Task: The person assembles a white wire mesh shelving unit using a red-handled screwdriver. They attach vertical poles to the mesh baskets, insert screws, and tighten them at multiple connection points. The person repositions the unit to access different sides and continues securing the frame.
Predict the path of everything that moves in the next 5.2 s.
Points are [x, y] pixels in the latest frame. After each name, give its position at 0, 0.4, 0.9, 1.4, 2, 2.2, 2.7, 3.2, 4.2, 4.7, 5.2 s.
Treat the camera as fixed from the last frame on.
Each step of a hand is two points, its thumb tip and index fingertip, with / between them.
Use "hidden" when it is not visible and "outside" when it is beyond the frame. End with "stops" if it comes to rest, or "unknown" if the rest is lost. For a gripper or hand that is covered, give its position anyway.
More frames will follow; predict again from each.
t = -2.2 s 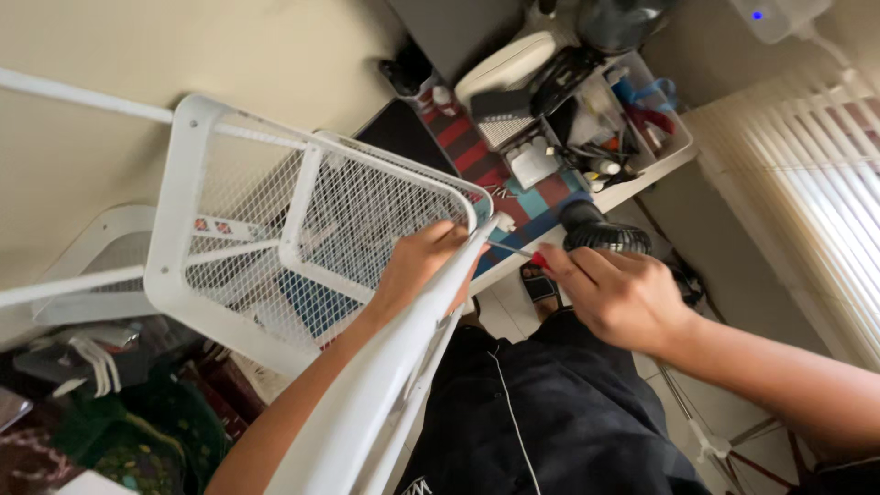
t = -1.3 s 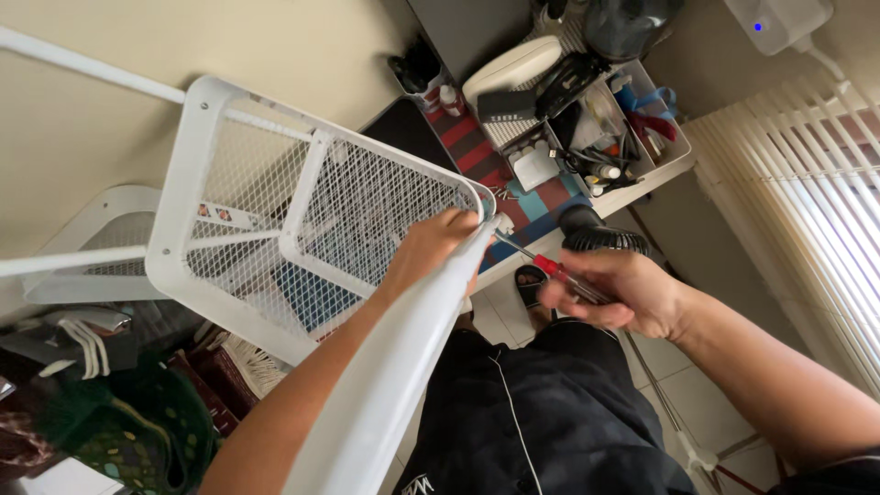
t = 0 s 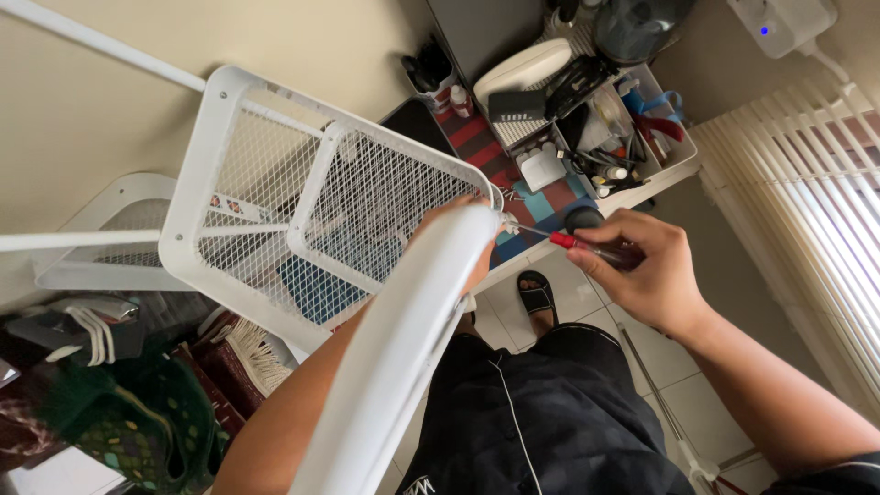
red-handled screwdriver: [567, 241] [569, 243] [569, 241] [566, 241] [565, 241] [569, 241] [564, 242] [565, 241] [570, 233] [559, 240] [572, 209]
left hand: [501, 232]/[489, 217] [500, 232]/[477, 225] [504, 230]/[488, 220] [510, 218]/[493, 223] [510, 219]/[493, 227] [512, 219]/[494, 227] [510, 217]/[497, 227] [513, 218]/[497, 222] [496, 210]/[494, 215] [481, 209]/[479, 210] [486, 209]/[472, 198]
right hand: [578, 252]/[584, 239] [585, 260]/[605, 246] [583, 259]/[589, 237] [583, 270]/[589, 223] [595, 247]/[590, 247] [592, 262]/[599, 243] [584, 253]/[586, 223] [598, 237]/[577, 250] [578, 249]/[592, 230] [562, 256]/[561, 233] [540, 219]/[532, 219]

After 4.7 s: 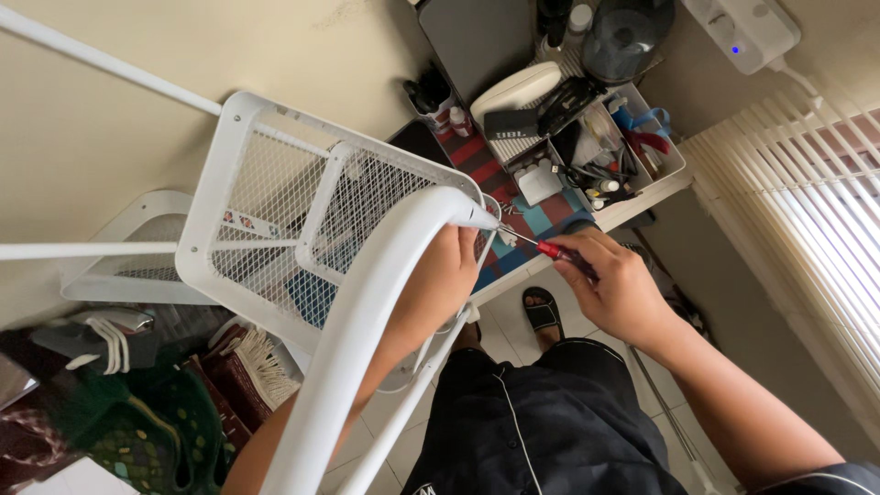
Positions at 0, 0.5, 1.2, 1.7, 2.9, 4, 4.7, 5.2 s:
white wire mesh shelving unit: [340, 232] [333, 229] [323, 245] [337, 271] [336, 247] [328, 247] [321, 248] [319, 250]
red-handled screwdriver: [551, 250] [564, 221] [534, 255] [544, 231] [569, 202] [565, 192] [566, 189] [563, 196]
left hand: [476, 220]/[475, 222] [481, 221]/[469, 210] [473, 206]/[473, 200] [477, 213]/[468, 210] [516, 215]/[489, 214] [507, 212]/[491, 213] [508, 220]/[493, 212] [511, 224]/[494, 218]
right hand: [555, 265]/[553, 243] [533, 230]/[526, 231] [501, 232]/[512, 229] [504, 229]/[511, 221] [516, 205]/[514, 201] [515, 207]/[514, 200] [509, 209]/[513, 205] [517, 201]/[515, 208]

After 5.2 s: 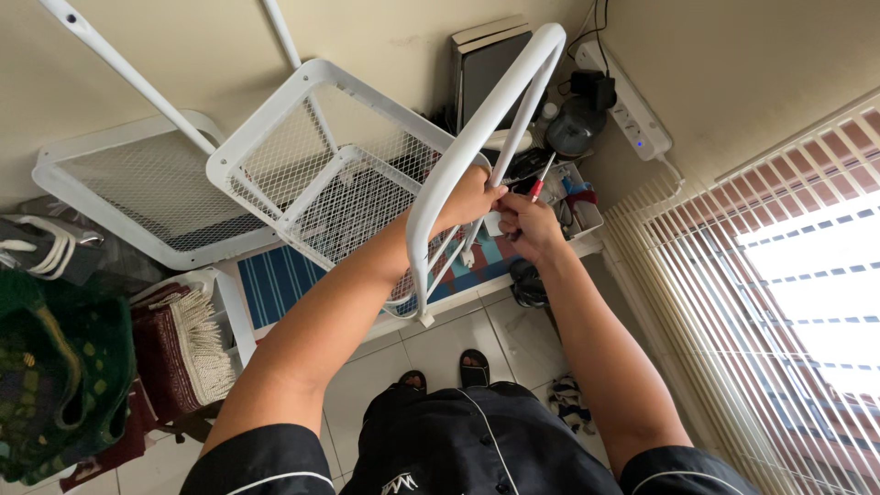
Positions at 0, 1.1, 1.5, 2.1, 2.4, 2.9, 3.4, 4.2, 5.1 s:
red-handled screwdriver: [535, 191] [529, 194] [536, 192] [532, 187] [534, 190] [530, 187] [538, 188] [570, 227] [280, 199]
small silver screw: hidden hidden hidden hidden hidden hidden hidden [516, 226] [222, 271]
left hand: [505, 191]/[491, 192] [505, 191]/[488, 186] [504, 193]/[487, 190] [501, 195]/[485, 194] [501, 196]/[484, 193] [496, 198]/[482, 195] [496, 196]/[479, 188] [336, 202]/[347, 190] [225, 286]/[210, 273]
right hand: [504, 191]/[501, 197] [502, 194]/[499, 198] [501, 198]/[498, 196] [502, 194]/[497, 199] [500, 198]/[495, 197] [499, 195]/[495, 198] [504, 199]/[498, 200] [528, 226]/[521, 225] [244, 275]/[236, 259]

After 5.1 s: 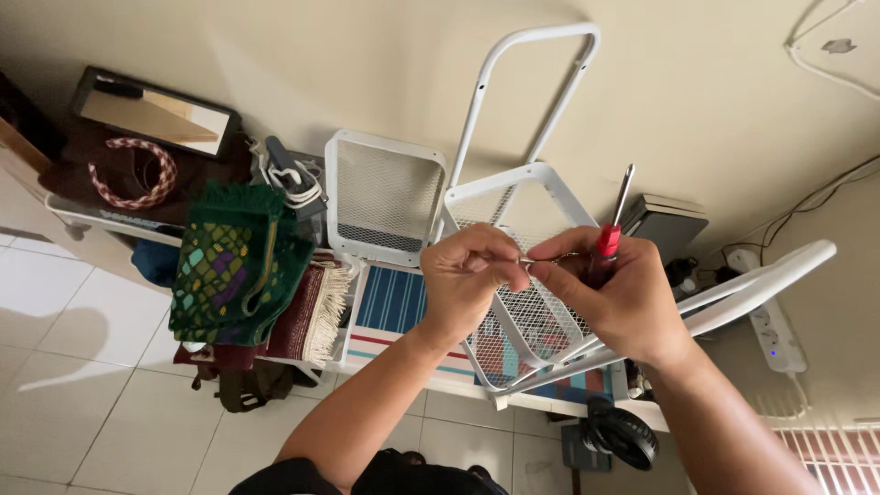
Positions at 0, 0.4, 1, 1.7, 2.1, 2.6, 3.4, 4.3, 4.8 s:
white wire mesh shelving unit: [539, 268] [539, 268] [539, 268] [539, 268] [539, 268] [539, 268] [539, 260] [508, 253] [516, 258]
red-handled screwdriver: [608, 239] [624, 267] [695, 261] [738, 260] [851, 421] [708, 376] [609, 346] [628, 246] [626, 225]
small silver screw: [525, 260] [534, 268] [632, 267] [657, 265] hidden hidden hidden hidden hidden
left hand: [524, 270]/[515, 257] [541, 283]/[526, 260] [643, 279]/[668, 217] [668, 269]/[692, 217] [615, 302]/[631, 251] [443, 327]/[444, 315] [447, 189]/[437, 176] [432, 298]/[429, 292] [472, 337]/[469, 338]
right hand: [541, 270]/[535, 258] [542, 279]/[541, 262] [639, 274]/[611, 274] [673, 278]/[644, 281] [782, 428]/[770, 429] [565, 360]/[562, 362] [583, 338]/[582, 345] [612, 251]/[604, 257] [624, 224]/[624, 237]

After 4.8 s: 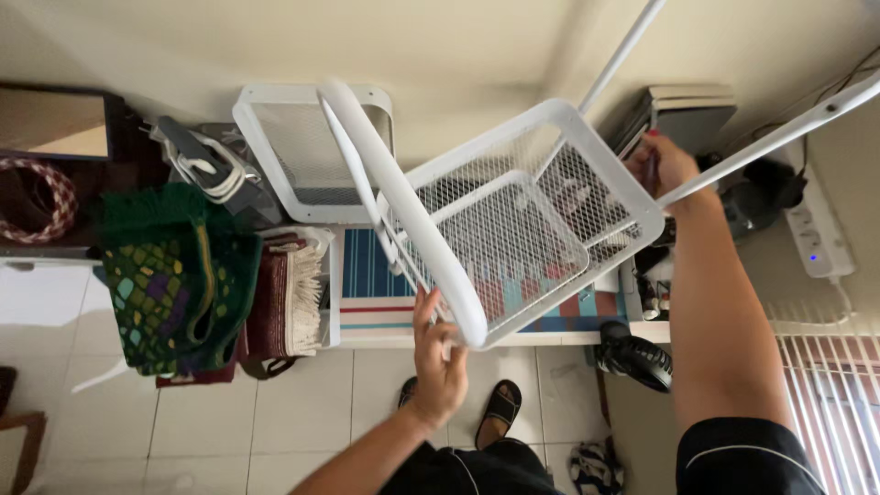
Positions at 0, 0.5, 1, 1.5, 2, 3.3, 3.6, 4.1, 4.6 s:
white wire mesh shelving unit: [512, 223] [512, 218] [350, 227] [331, 204] [347, 191] [325, 196] [340, 187] [357, 183] [350, 182]
red-handled screwdriver: [653, 138] [668, 297] [430, 353] [426, 347] [428, 348] [435, 337] [441, 339] stops
left hand: [468, 335]/[466, 335] [455, 341]/[459, 319] [462, 316]/[466, 313] [461, 313]/[466, 311] [461, 315]/[471, 312] [471, 309]/[474, 300] [473, 310]/[481, 303] stops
right hand: [650, 136]/[650, 154] [676, 305]/[643, 306] [430, 360]/[410, 360] [426, 355]/[408, 352] [430, 359]/[410, 353] [433, 347]/[419, 334] [432, 351]/[430, 340] [452, 346]/[430, 338] [449, 344]/[424, 328]

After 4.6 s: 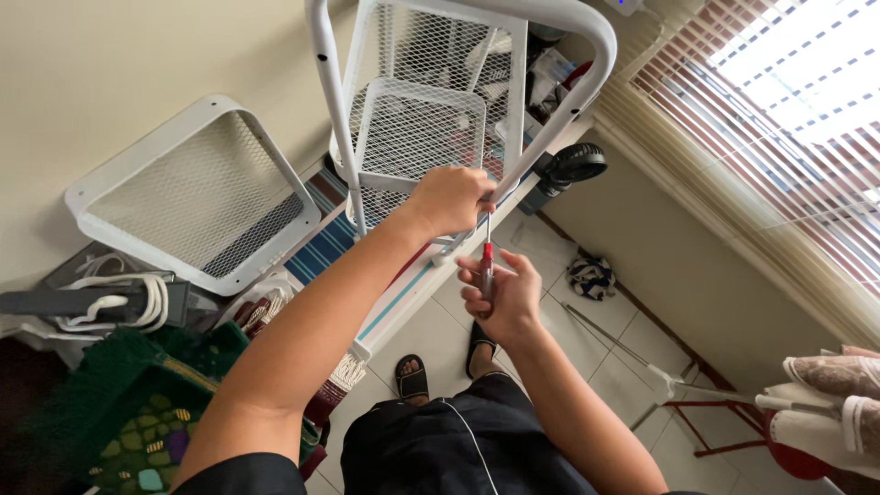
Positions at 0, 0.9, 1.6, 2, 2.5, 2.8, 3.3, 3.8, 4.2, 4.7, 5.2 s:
white wire mesh shelving unit: [433, 107] [439, 117] [432, 108] [439, 105] [426, 112] stops
red-handled screwdriver: [487, 254] [486, 256] [484, 249] [490, 253] [481, 254] [481, 263] [473, 260] [468, 262] [470, 263] [471, 261] [478, 261]
left hand: [493, 209]/[492, 198] [490, 207]/[491, 203] [491, 200]/[482, 197] [489, 207]/[492, 201] [478, 192]/[476, 196] [473, 199]/[482, 194] [471, 206]/[478, 201] [472, 203]/[478, 198] [476, 204]/[472, 204] [483, 205]/[463, 208] [474, 202]/[478, 198]
right hand: [496, 254]/[468, 262] [486, 254]/[481, 267] [495, 245]/[468, 245] [480, 252]/[484, 257] [483, 258]/[474, 262] [481, 256]/[476, 262] [467, 256]/[471, 260] [471, 267]/[456, 256] [461, 262]/[467, 264] [470, 259]/[458, 255] [487, 264]/[465, 250]

